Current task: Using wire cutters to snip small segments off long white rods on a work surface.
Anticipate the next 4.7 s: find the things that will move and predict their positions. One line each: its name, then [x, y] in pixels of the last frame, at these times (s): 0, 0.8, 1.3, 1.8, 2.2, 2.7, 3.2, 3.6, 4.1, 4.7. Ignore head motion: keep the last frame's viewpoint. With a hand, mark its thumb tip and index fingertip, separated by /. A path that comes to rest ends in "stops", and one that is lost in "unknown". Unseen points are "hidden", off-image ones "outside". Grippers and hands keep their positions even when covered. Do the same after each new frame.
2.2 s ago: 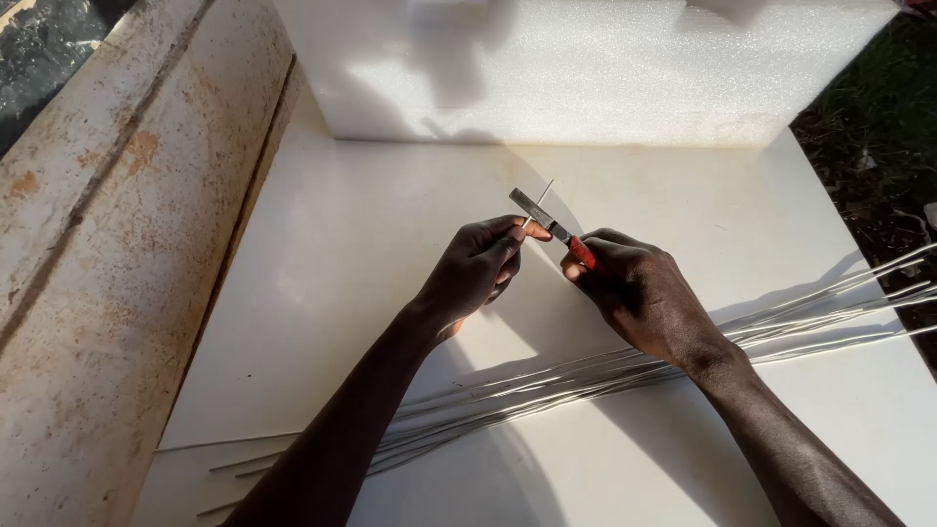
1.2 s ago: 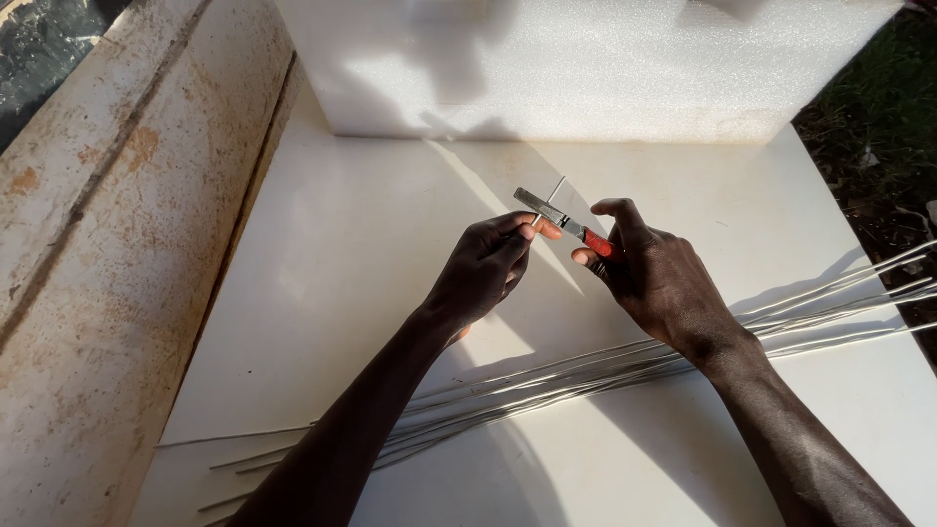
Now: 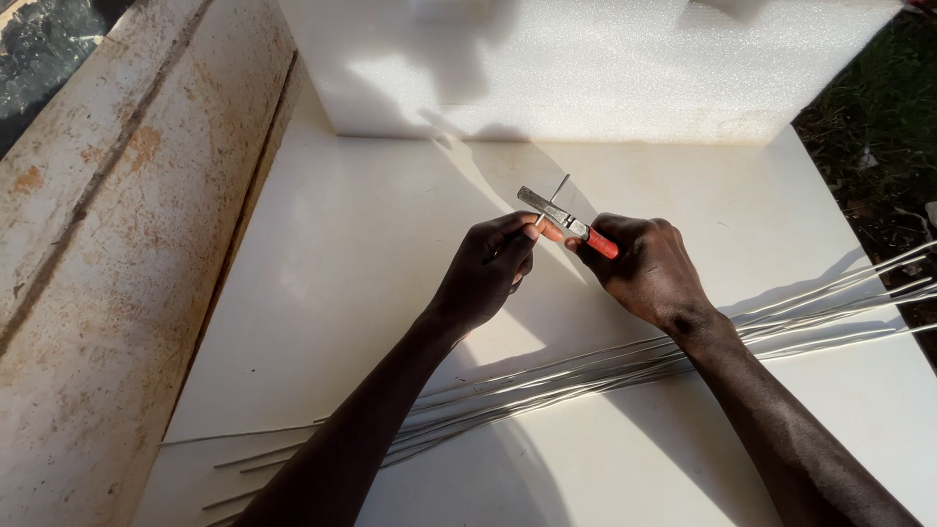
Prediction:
red-handled pliers: [572, 225] [578, 223] [576, 239] [562, 236] [581, 245] [562, 246] [610, 211] [567, 224] [561, 231] [563, 231]
short white rod: [545, 211] [527, 210] [518, 209] [507, 218] [497, 203] [498, 197] [480, 183] [517, 188] [536, 212] [539, 214]
left hand: [533, 229]/[561, 236] [511, 232]/[536, 244] [507, 219]/[523, 240] [490, 226]/[500, 244] [488, 218]/[502, 239] [484, 220]/[510, 220] [477, 208]/[500, 196] [504, 221]/[533, 215] [516, 237]/[547, 234] [522, 230]/[547, 242]
right hand: [585, 245]/[593, 252] [595, 257]/[601, 271] [579, 258]/[592, 300] [575, 259]/[597, 284] [589, 248]/[589, 293] [572, 241]/[561, 283] [599, 231]/[586, 254] [574, 260]/[573, 267] [573, 272]/[575, 275] [574, 268]/[587, 277]

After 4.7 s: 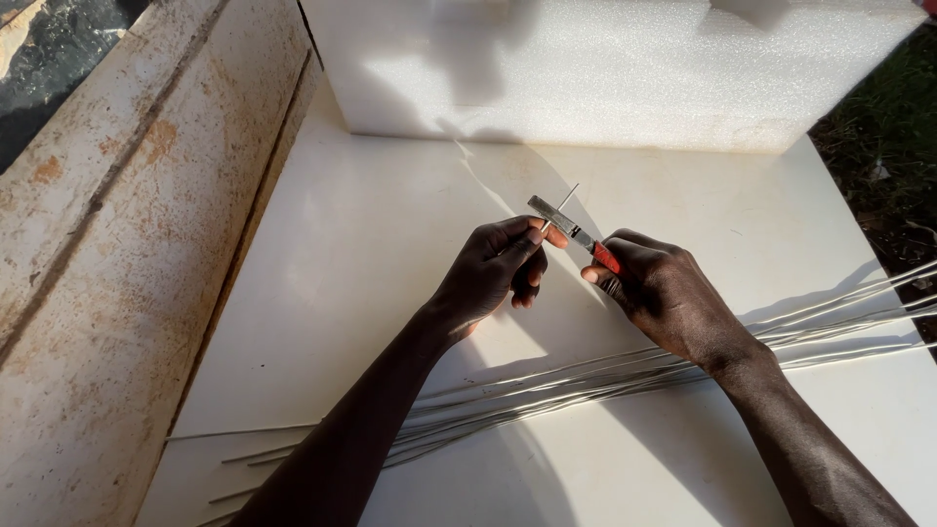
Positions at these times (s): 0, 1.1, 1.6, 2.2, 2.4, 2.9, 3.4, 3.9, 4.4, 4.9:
red-handled pliers: [577, 234] [574, 224] [579, 229] [572, 231] [577, 233] [578, 232] [581, 249] [592, 221] [574, 247] [581, 243]
short white rod: [553, 217] [550, 207] [555, 210] [545, 213] [550, 214] [536, 203] [524, 214] [516, 214] [500, 213] [493, 203]
left hand: [536, 232]/[561, 245] [536, 227]/[556, 241] [540, 230]/[560, 245] [529, 233]/[550, 250] [530, 231]/[551, 248] [518, 224]/[539, 239] [514, 220]/[536, 235] [503, 224]/[520, 238] [490, 230]/[512, 228] [487, 221]/[495, 213]
right hand: [587, 271]/[599, 281] [579, 245]/[600, 261] [585, 249]/[605, 271] [586, 258]/[606, 273] [594, 266]/[597, 286] [598, 270]/[600, 284] [579, 265]/[596, 306] [606, 268]/[610, 280] [569, 256]/[564, 278] [588, 240]/[568, 279]

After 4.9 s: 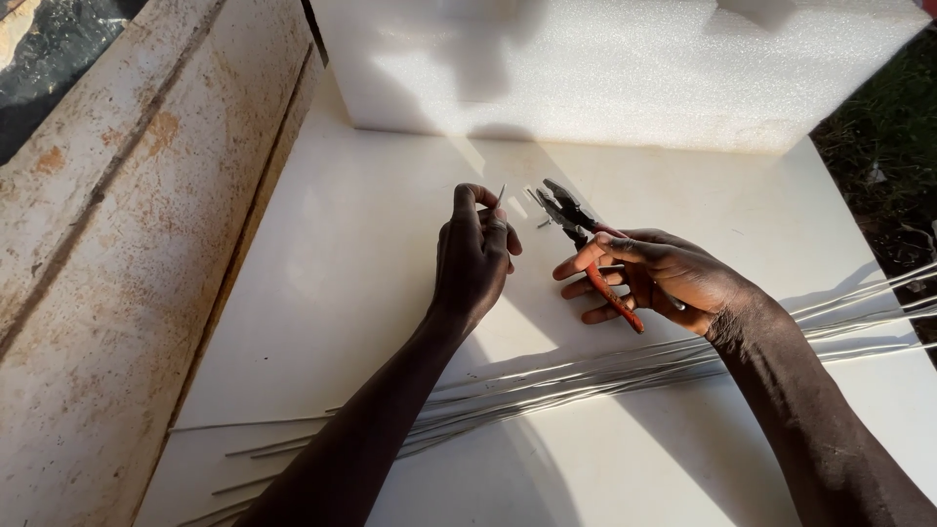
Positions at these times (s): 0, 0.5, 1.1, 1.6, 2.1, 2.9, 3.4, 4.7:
red-handled pliers: [587, 239] [615, 223] [583, 225] [579, 232] [576, 231] [577, 230] [576, 231] [573, 221]
short white rod: [499, 198] [520, 190] [542, 203] [552, 212] [551, 213] [553, 217] [551, 216] [528, 202]
left hand: [493, 216]/[501, 208] [508, 205]/[519, 223] [526, 211]/[540, 228] [540, 222]/[548, 230] [536, 222]/[549, 229] [553, 228]/[561, 238] [548, 228]/[557, 233] [523, 215]/[536, 217]
right hand: [594, 236]/[573, 275] [615, 233]/[591, 255] [587, 257]/[580, 264] [586, 264]/[587, 284] [583, 268]/[595, 285] [574, 249]/[610, 255] [584, 247]/[604, 262] [589, 253]/[596, 267]

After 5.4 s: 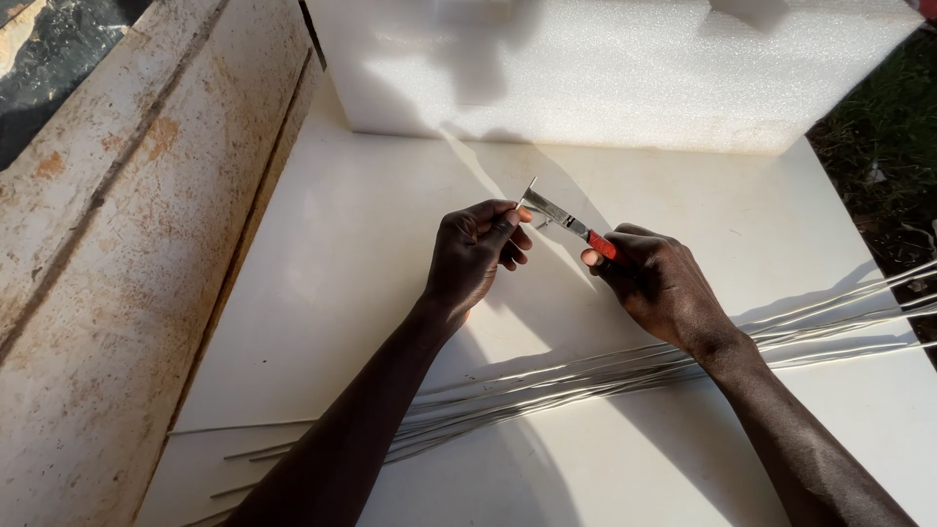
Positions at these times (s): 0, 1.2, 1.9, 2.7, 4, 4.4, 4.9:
red-handled pliers: [572, 224] [565, 233] [577, 225] [612, 213] [628, 204] [636, 203] [733, 165]
long white rod: hidden hidden hidden hidden [545, 384] [558, 368] [458, 372]
left hand: [516, 215]/[531, 219] [501, 220]/[512, 225] [485, 227]/[480, 195] [469, 232]/[491, 208] [622, 376]/[612, 361] [614, 351]/[603, 358] [550, 323]/[553, 333]
right hand: [592, 256]/[599, 276] [581, 252]/[602, 264] [595, 256]/[604, 261] [616, 241]/[628, 257] [630, 231]/[633, 253] [634, 230]/[637, 252] [718, 185]/[713, 209]

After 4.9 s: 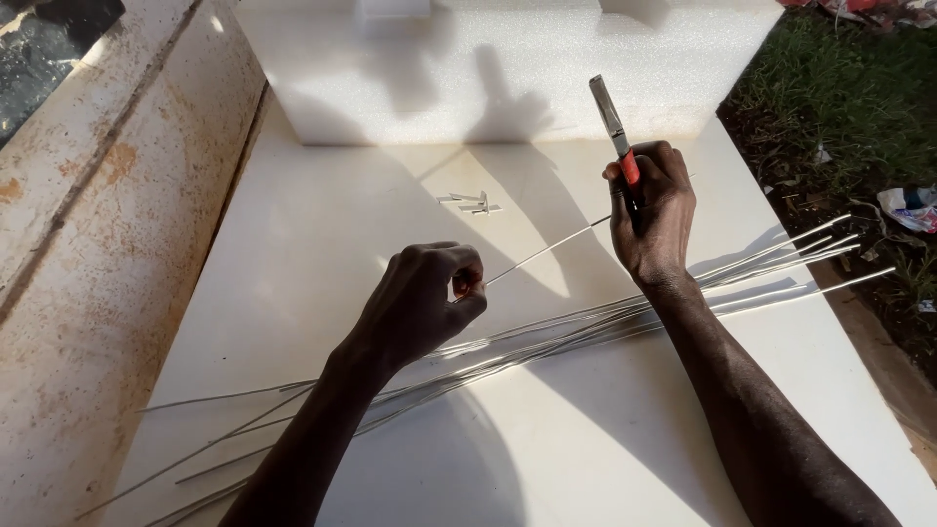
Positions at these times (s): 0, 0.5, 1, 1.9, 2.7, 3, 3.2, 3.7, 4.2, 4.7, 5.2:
red-handled pliers: [619, 141] [620, 140] [560, 171] [543, 185] [547, 182] [545, 184] [546, 183] [566, 186] [555, 179] [552, 186] [563, 189]
long white rod: [392, 343] [317, 346] [289, 343] [298, 323] [323, 303] [323, 304] [324, 304] [336, 304] [330, 304] stops
left hand: [472, 292]/[475, 301] [407, 309]/[415, 319] [522, 247]/[529, 246] [491, 189]/[493, 177] [515, 173]/[519, 170] [514, 170]/[517, 187] [513, 167]/[517, 190] [531, 172]/[536, 191] [519, 170]/[525, 184] [517, 178]/[518, 196] [506, 170]/[507, 191]
right hand: [608, 158]/[612, 181] [608, 161]/[605, 193] [549, 191]/[550, 224] [549, 214]/[558, 236] [545, 210]/[555, 230] [544, 215]/[555, 231] [544, 212]/[561, 228] [553, 204]/[576, 238] [551, 202]/[572, 226] [551, 205]/[579, 234] [563, 210]/[590, 244]

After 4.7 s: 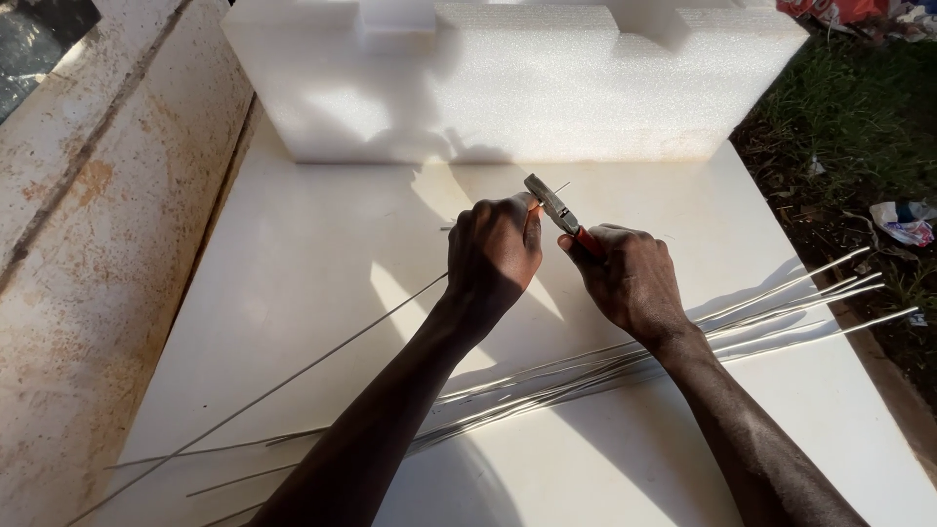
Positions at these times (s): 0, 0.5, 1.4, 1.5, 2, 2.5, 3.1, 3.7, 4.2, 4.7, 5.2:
red-handled pliers: [565, 218] [576, 222] [562, 242] [560, 248] [541, 256] [587, 224] [571, 219] stops
long white rod: [322, 356] [324, 355] [294, 358] [291, 362] [280, 354] [301, 352] [313, 350] [318, 355] [332, 354] stops
left hand: [529, 211]/[529, 228] [517, 202]/[517, 224] [486, 202]/[491, 208] [481, 199]/[485, 208] [464, 189]/[466, 183] [490, 203]/[500, 215] [525, 206]/[542, 214] [528, 210]/[547, 219] [536, 214]/[552, 216] [533, 212]/[548, 211] [539, 217]/[555, 216]
right hand: [564, 239]/[593, 269] [576, 245]/[604, 281] [564, 235]/[579, 282] [557, 244]/[575, 287] [546, 245]/[543, 292] [573, 230]/[566, 261] [564, 245]/[568, 273] [564, 243]/[585, 267] [564, 233]/[573, 276] [557, 238]/[567, 276] [569, 240]/[587, 270]

